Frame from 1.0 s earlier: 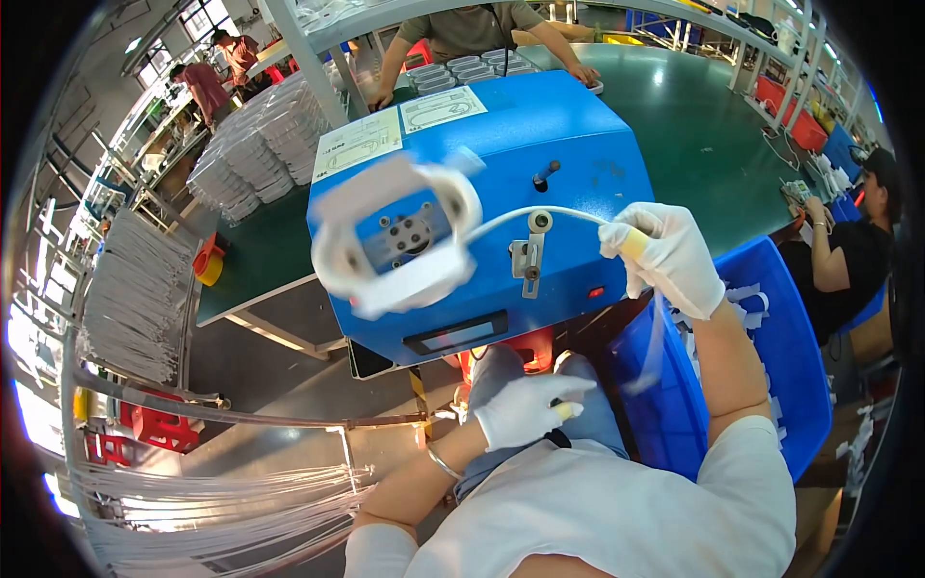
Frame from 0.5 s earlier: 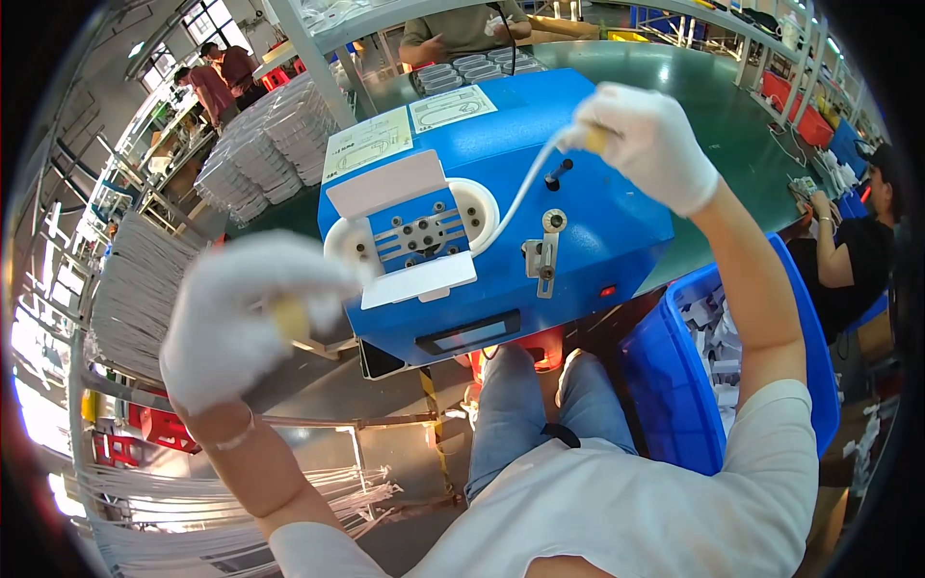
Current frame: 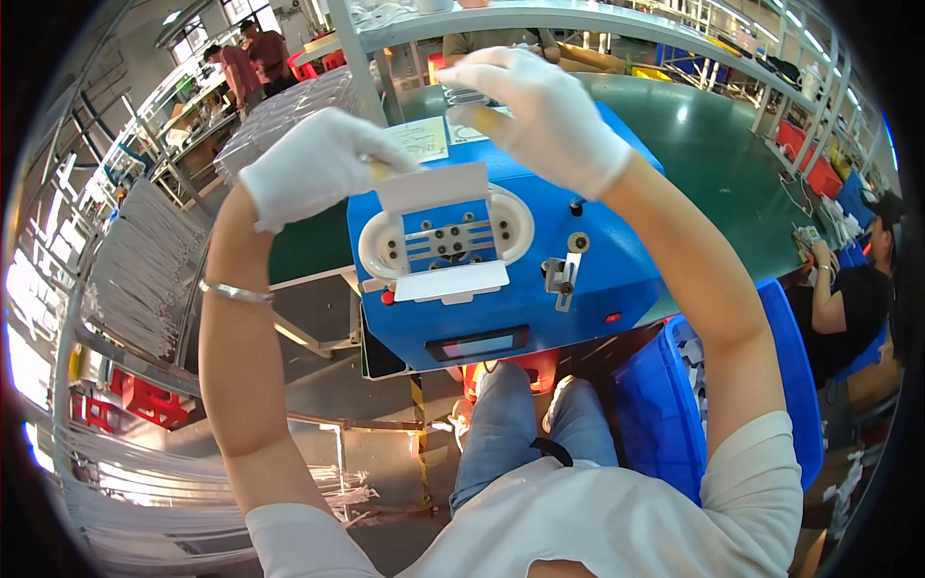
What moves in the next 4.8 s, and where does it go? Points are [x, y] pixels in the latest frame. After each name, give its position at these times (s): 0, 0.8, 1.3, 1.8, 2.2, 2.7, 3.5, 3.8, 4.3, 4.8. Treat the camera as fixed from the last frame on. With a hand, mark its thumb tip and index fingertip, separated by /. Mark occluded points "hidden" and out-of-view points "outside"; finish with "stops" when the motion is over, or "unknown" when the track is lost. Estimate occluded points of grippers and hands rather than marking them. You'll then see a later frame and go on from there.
white cable: [526, 228] [529, 224] [524, 244] [531, 232] [528, 228] [580, 264] [705, 250] stops
white cardboard cable holder: [441, 231] [452, 234] [453, 239] [455, 239] [448, 242] [463, 277] [701, 232] stops
white cardboard cable holder: hidden hidden hidden hidden hidden hidden hidden hidden [726, 333] [566, 301]
left hand: [394, 184]/[416, 173] [412, 214]/[415, 196] [413, 211]/[412, 185] [411, 208]/[406, 195] [363, 261]/[359, 220] [399, 315]/[399, 269] [504, 388]/[481, 340] [505, 393]/[485, 355] [624, 358]/[624, 343] [460, 306]/[459, 254]
right hand: [465, 124]/[452, 99] [447, 168]/[451, 182] [466, 188]/[448, 179] [427, 199]/[456, 193] [468, 179]/[454, 180] [484, 197]/[452, 173] [706, 348]/[705, 348] [673, 379]/[673, 374] [746, 346]/[744, 336] [650, 256]/[644, 220]

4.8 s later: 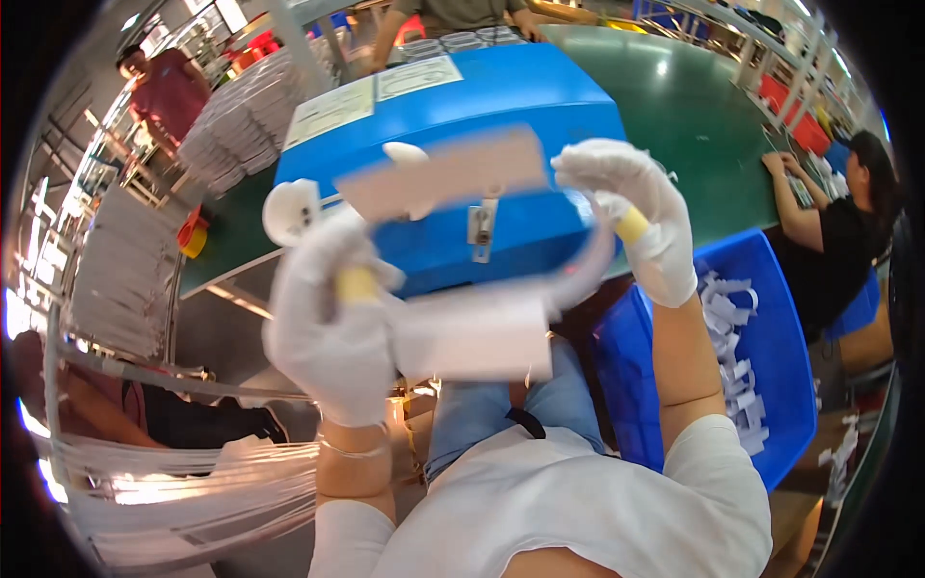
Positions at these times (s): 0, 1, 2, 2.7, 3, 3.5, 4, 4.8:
white cardboard cable holder: [462, 257] [335, 205] [344, 198] stops
white cable: hidden hidden hidden [440, 406] [480, 399] [393, 357] [459, 276] [584, 170]
left hand: [366, 272]/[351, 216] [364, 263]/[381, 254] [228, 536]/[251, 534] [307, 480]/[317, 462] [325, 480]/[337, 472] [464, 362]/[480, 361] [278, 285]/[294, 282] [313, 243]/[300, 240]
right hand: [591, 199]/[581, 157] [378, 138]/[378, 117] [377, 337]/[354, 295] [659, 288]/[623, 282] [712, 271]/[684, 261] [520, 370]/[510, 327] [673, 269]/[662, 271] [728, 160]/[718, 167]

